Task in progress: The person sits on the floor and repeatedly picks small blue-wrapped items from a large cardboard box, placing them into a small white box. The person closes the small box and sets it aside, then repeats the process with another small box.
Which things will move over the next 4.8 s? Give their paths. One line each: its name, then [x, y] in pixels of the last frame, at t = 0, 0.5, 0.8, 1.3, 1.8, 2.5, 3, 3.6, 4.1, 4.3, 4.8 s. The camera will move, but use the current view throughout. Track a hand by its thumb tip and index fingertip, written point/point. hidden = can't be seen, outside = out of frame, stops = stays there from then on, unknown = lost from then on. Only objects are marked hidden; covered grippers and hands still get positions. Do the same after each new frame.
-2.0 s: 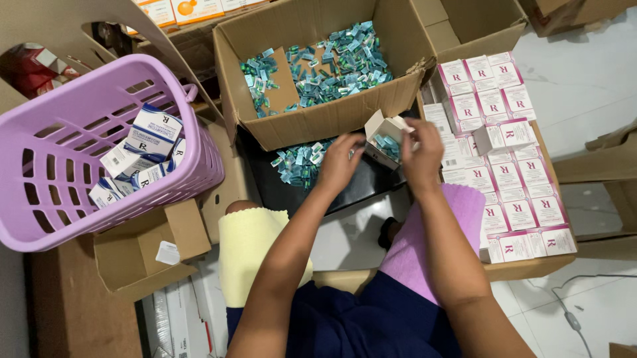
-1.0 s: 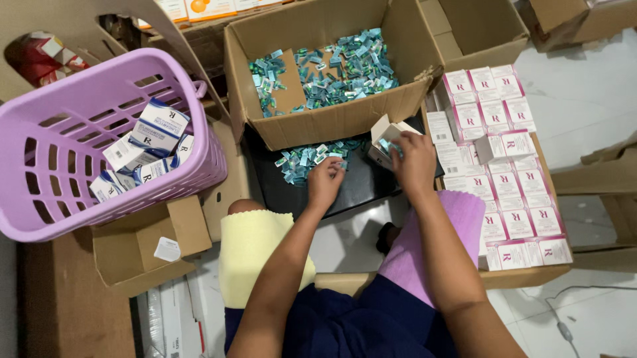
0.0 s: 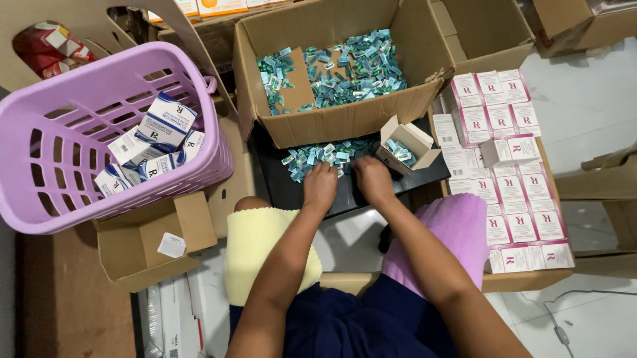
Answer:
left hand: [333, 176]/[333, 175] [363, 156]/[360, 152] [379, 145]/[383, 136] [345, 177]/[345, 177] [366, 157]/[366, 151] [343, 171]/[341, 170] [342, 171]/[343, 169] [340, 166]/[337, 163] [383, 156]/[380, 153] [397, 148]/[400, 144] [307, 168]/[307, 167]
right hand: [359, 167]/[356, 163] [426, 137]/[428, 133] [418, 140]/[421, 135] [359, 166]/[357, 162] [426, 139]/[425, 134] [355, 162]/[351, 150] [350, 161]/[354, 158] [378, 149]/[378, 145] [425, 133]/[431, 133] [438, 131]/[443, 133] [402, 151]/[400, 138]

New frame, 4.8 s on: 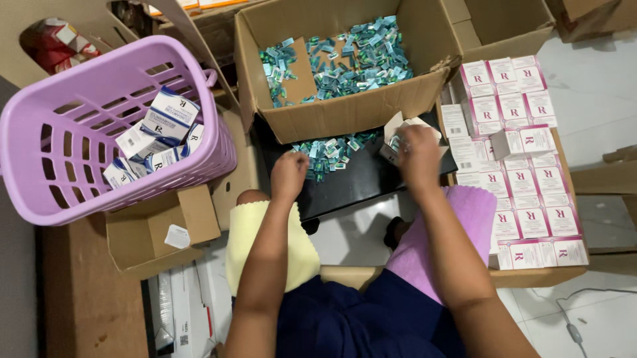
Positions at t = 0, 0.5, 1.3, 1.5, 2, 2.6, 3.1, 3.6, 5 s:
left hand: [307, 163]/[307, 162] [308, 173]/[307, 174] [389, 153]/[392, 140] [333, 166]/[334, 156] [302, 171]/[305, 170] [390, 147]/[389, 137] [323, 177]/[324, 171] [323, 172]/[320, 167] [330, 172]/[329, 169]
right hand: [402, 146]/[400, 132] [346, 170]/[344, 166] [419, 133]/[422, 125] [371, 158]/[368, 151] [340, 168]/[340, 163] [419, 133]/[423, 122] [340, 171]/[335, 164] [348, 161]/[345, 155] [350, 165]/[352, 161]

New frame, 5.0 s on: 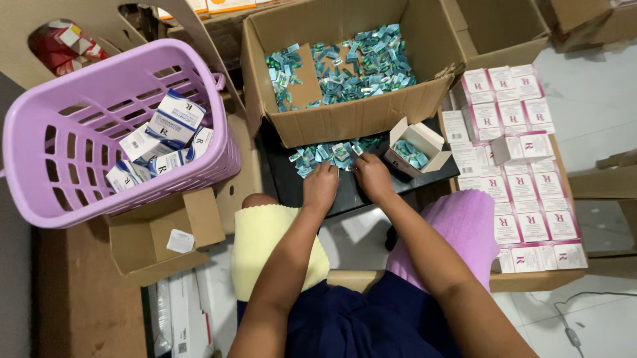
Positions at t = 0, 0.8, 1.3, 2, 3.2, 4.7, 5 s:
left hand: [335, 177]/[334, 174] [341, 171]/[338, 171] [384, 155]/[382, 139] [347, 176]/[344, 174] [350, 172]/[354, 159] [392, 146]/[393, 138] [328, 166]/[327, 158]
right hand: [354, 170]/[357, 166] [420, 142]/[424, 137] [427, 136]/[430, 129] [366, 168]/[364, 164] [391, 155]/[387, 146] [429, 135]/[430, 128] [366, 159]/[363, 155]

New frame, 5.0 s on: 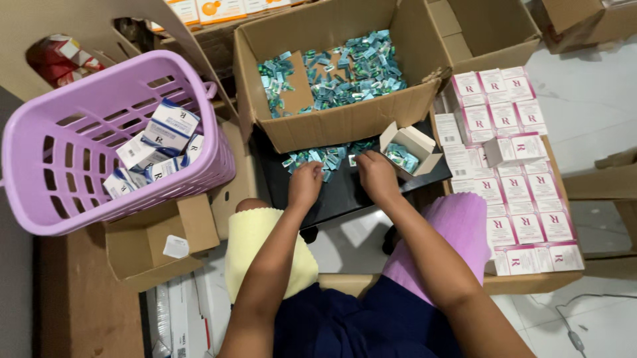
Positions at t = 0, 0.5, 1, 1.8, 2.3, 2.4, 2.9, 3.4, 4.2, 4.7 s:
left hand: [324, 172]/[322, 164] [331, 182]/[330, 174] [352, 169]/[350, 168] [336, 183]/[330, 174] [329, 181]/[330, 173] [329, 180]/[331, 174] [331, 180]/[331, 172] [398, 168]/[399, 152] [305, 178]/[307, 177] [371, 162]/[369, 154]
right hand: [360, 164]/[357, 160] [353, 177]/[349, 172] [412, 148]/[414, 140] [351, 168]/[349, 162] [352, 167]/[355, 148] [352, 168]/[353, 154] [392, 152]/[392, 144] [418, 144]/[418, 138] [334, 168]/[338, 165] [412, 146]/[415, 136]

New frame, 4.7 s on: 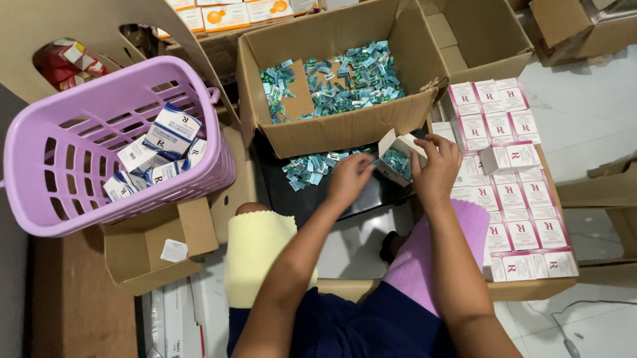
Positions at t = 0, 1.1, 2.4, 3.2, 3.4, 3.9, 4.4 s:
left hand: [372, 167]/[370, 159] [301, 173]/[302, 172] [300, 182]/[300, 176] [324, 171]/[317, 166] [372, 160]/[369, 152] [300, 183]/[300, 176] [341, 164]/[337, 159]
right hand: [414, 151]/[417, 142] [369, 154]/[379, 147] [354, 175]/[351, 172] [405, 154]/[409, 149] [420, 144]/[422, 141] [367, 161]/[367, 156] [339, 172]/[339, 164]

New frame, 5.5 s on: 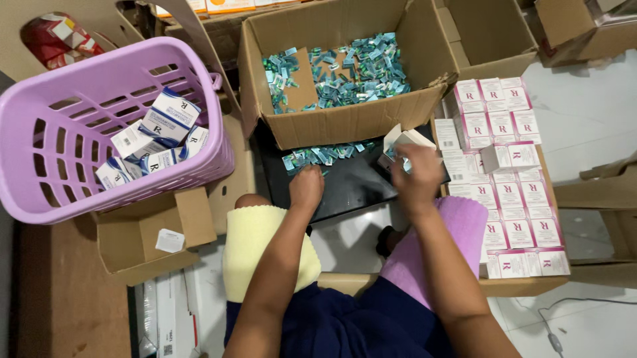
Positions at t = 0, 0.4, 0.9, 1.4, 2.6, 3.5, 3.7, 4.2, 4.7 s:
small open white box: [401, 149] [412, 159] stops
small heap of blue-wrapped items: [318, 156] [318, 156] [318, 156] [314, 143] [319, 147] [328, 171] [336, 175] stops
left hand: [320, 173]/[318, 175] [387, 164]/[384, 162] [315, 162]/[312, 149] [314, 152]/[299, 137] [326, 148]/[315, 135] [326, 164]/[321, 156] [326, 166]/[321, 156] [324, 183]/[320, 170] [330, 198]/[330, 192]
right hand: [397, 157]/[397, 152] [427, 148]/[428, 142] [362, 176]/[362, 162] [342, 147]/[368, 130] [327, 150]/[332, 134] [333, 168]/[331, 149] [377, 159]/[389, 138] [361, 175]/[360, 168] [351, 188]/[350, 185]

